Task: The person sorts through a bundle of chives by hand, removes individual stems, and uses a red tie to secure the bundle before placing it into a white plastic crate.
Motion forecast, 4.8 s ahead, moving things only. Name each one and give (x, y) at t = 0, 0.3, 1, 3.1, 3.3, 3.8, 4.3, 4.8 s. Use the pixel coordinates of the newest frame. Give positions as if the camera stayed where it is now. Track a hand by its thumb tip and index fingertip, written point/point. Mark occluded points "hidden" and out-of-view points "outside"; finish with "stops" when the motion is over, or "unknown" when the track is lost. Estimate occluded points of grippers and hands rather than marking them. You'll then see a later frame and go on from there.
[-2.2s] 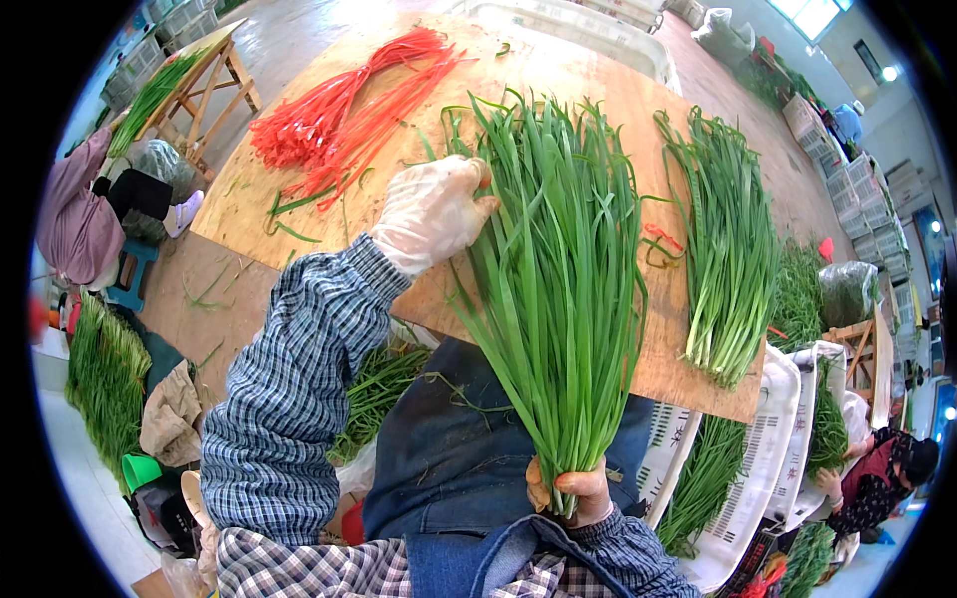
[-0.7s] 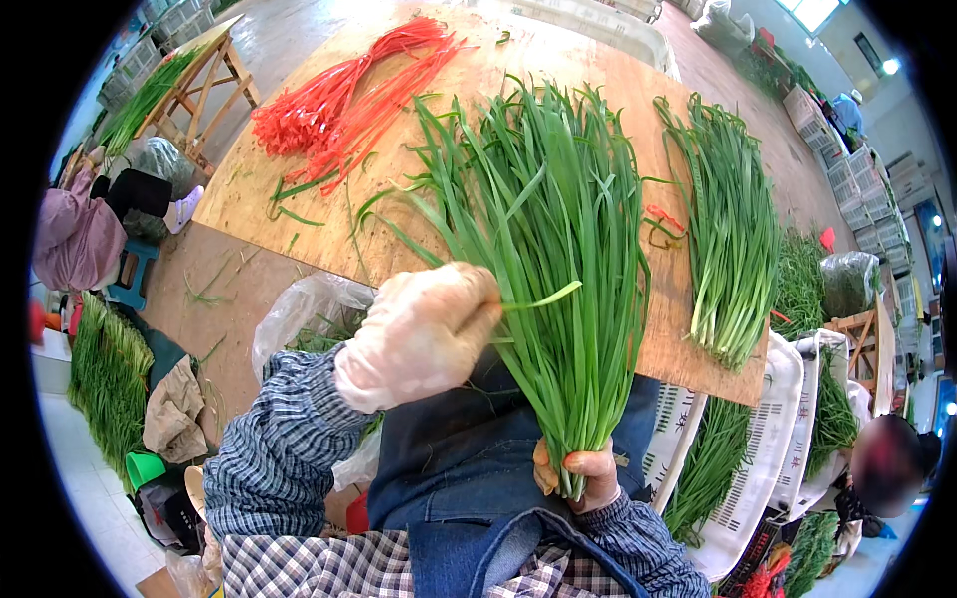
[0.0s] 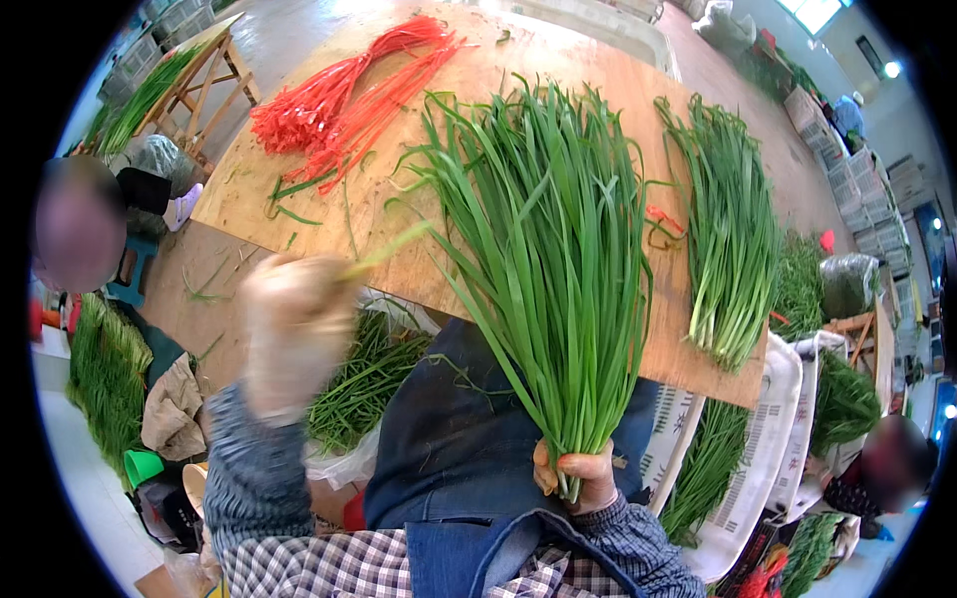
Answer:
large bunch of green chives: (556, 269) (542, 270) (535, 260) stops
left hand: (352, 283)/(339, 299) (273, 386)/(262, 357) (522, 384)/(511, 337) (411, 177)/(412, 184) (382, 169)/(383, 171) (321, 163)/(327, 169) (340, 177)/(345, 166) (355, 203)/(349, 192)
right hand: (563, 466)/(545, 436) (553, 464)/(536, 434) (529, 464)/(528, 439) (556, 479)/(561, 450) stops

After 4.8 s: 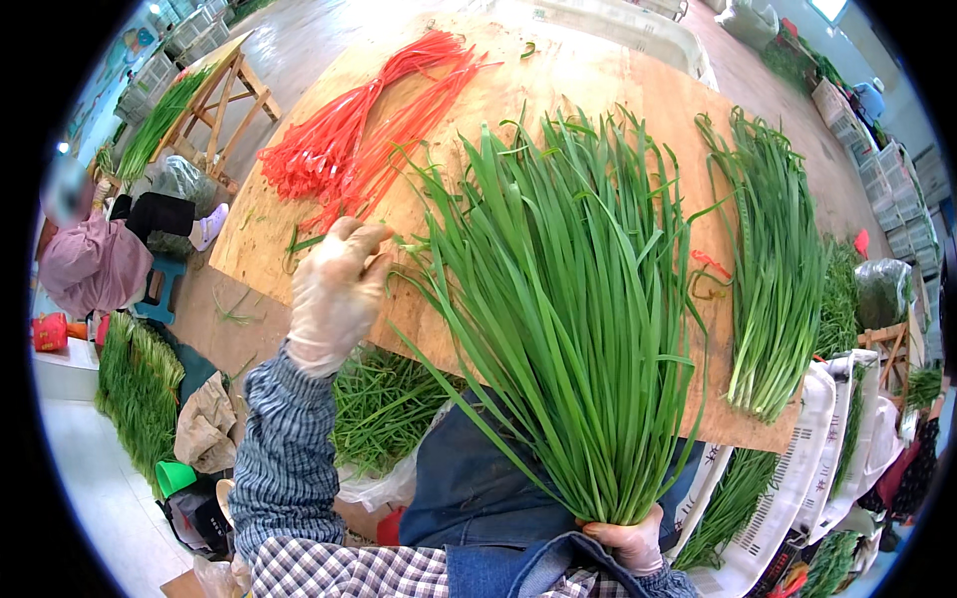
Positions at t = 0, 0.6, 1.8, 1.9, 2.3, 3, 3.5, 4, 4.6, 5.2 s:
large bunch of green chives: (576, 306) (574, 310) (565, 308) (569, 308) (566, 278) (563, 319) (578, 336) (511, 368) (666, 425) (847, 267)
left hand: (384, 258)/(376, 245) (375, 208)/(370, 200) (212, 347)/(209, 340) (267, 373)/(266, 361) (626, 390)/(644, 341) (523, 544)/(515, 522) (582, 502)/(582, 420) (507, 470)/(515, 433) (659, 453)/(662, 317) (838, 302)/(808, 250)
right hand: (588, 527)/(594, 498) (584, 527)/(593, 496) (584, 527)/(590, 501) (583, 526)/(589, 500) (576, 525)/(585, 497) (577, 528)/(581, 499) (511, 547)/(502, 510) (540, 476)/(527, 434) (711, 396)/(696, 261) (848, 174)/(816, 139)

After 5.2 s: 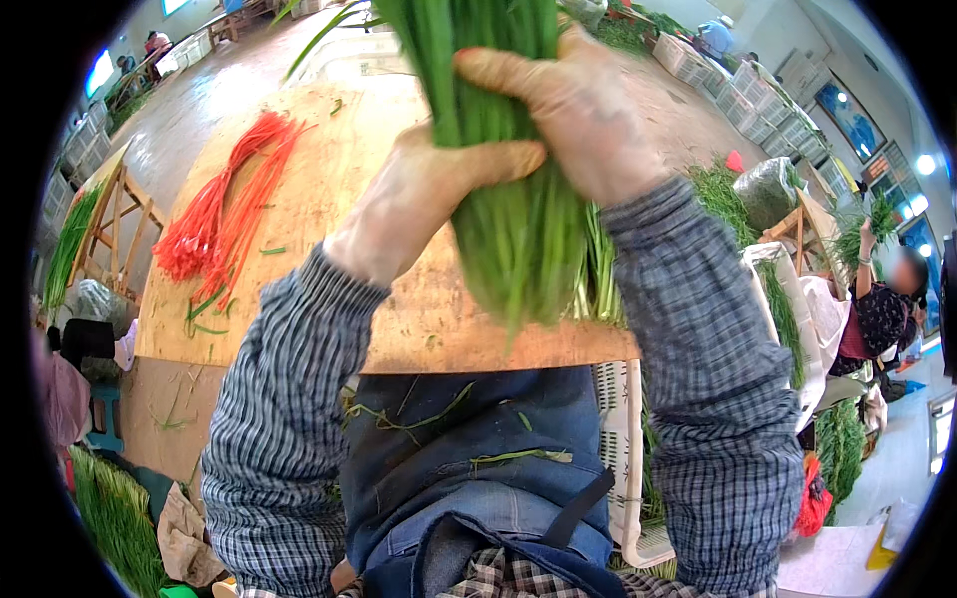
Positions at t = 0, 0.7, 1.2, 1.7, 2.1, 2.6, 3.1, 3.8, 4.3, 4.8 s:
large bunch of green chives: (508, 127) (582, 204) (571, 200) (573, 201) (569, 199) (565, 197) (583, 210) (583, 210) (582, 208) (539, 207)
red plastic tie: (502, 215) (502, 215) (502, 215) (502, 215) (506, 219) (518, 212) (661, 253) (665, 237) (652, 197) (556, 217)
left hand: (533, 160)/(523, 146) (590, 187)/(546, 194) (550, 180)/(528, 195) (515, 177)/(505, 189) (479, 216)/(473, 207) (495, 208)/(491, 203) (498, 203)/(504, 207) (495, 207)/(500, 205) (520, 192)/(521, 196) (500, 203)/(492, 201)
right hand: (473, 67)/(477, 64) (577, 158)/(605, 164) (568, 153)/(604, 141) (546, 223)/(578, 163) unknown

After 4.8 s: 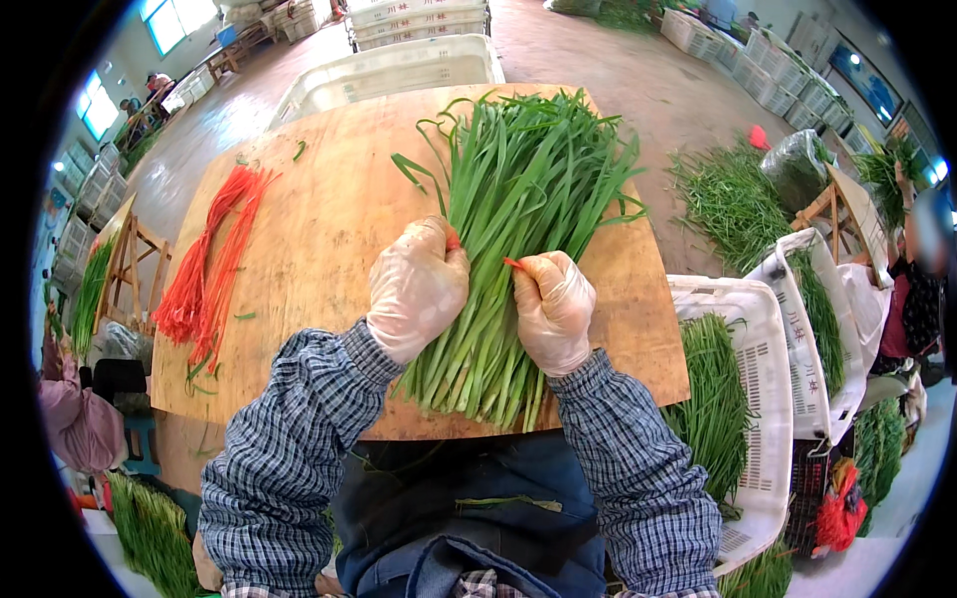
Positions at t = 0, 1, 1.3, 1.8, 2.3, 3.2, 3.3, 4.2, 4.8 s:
large bunch of green chives: (501, 247) (490, 249) (472, 256) (476, 260) (474, 261) (474, 261) (472, 260) (480, 275) (493, 266)
red plastic tie: (511, 263) (477, 274) (435, 266) (434, 270) (439, 269) (443, 268) (441, 269) (495, 293) (481, 280)
left hand: (453, 248)/(445, 247) (475, 277)/(465, 272) (437, 273)/(442, 272) (424, 264)/(431, 265) (427, 261)/(437, 267) (440, 270)/(443, 265) (430, 268)/(431, 263) (459, 266)/(470, 272) (436, 264)/(442, 269)
right hand: (516, 275)/(520, 265) (479, 279)/(478, 272) (447, 268)/(453, 266) (454, 268)/(459, 267) (456, 271)/(460, 266) (455, 269)/(462, 266) (453, 269)/(457, 263) (563, 229)/(589, 205) (521, 190)/(524, 199)

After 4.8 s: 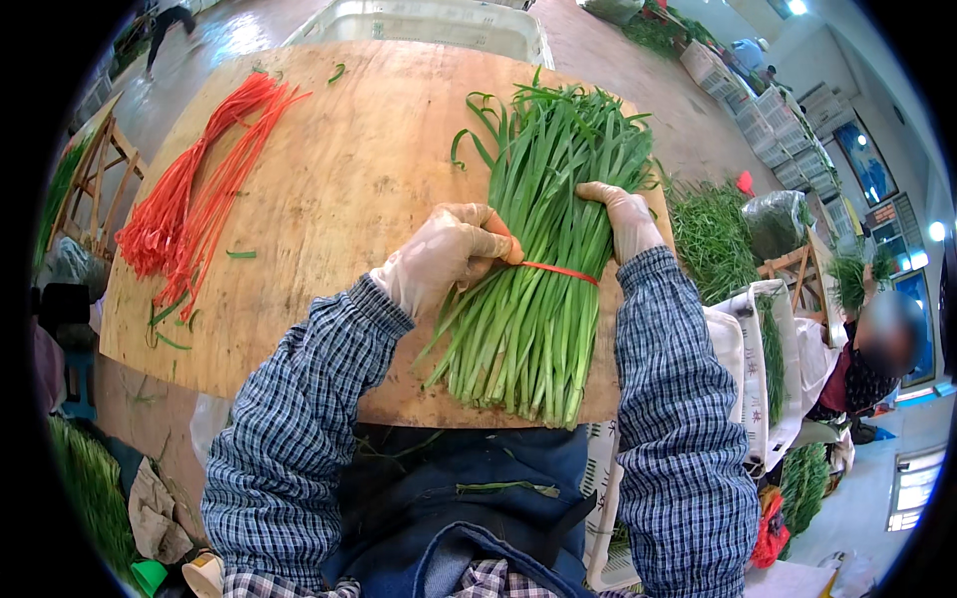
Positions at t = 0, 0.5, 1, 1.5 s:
large bunch of green chives: (546, 254) (568, 247) (672, 193) (695, 182)
red plastic tie: (556, 271) (570, 296) (605, 293) (624, 299)
left hand: (507, 241)/(508, 248) (520, 256)/(531, 251) (548, 292)/(560, 280) (541, 300)/(558, 288)
right hand: (581, 187)/(577, 195) (641, 170)/(629, 163) (735, 195)/(727, 173) (804, 158)/(772, 127)

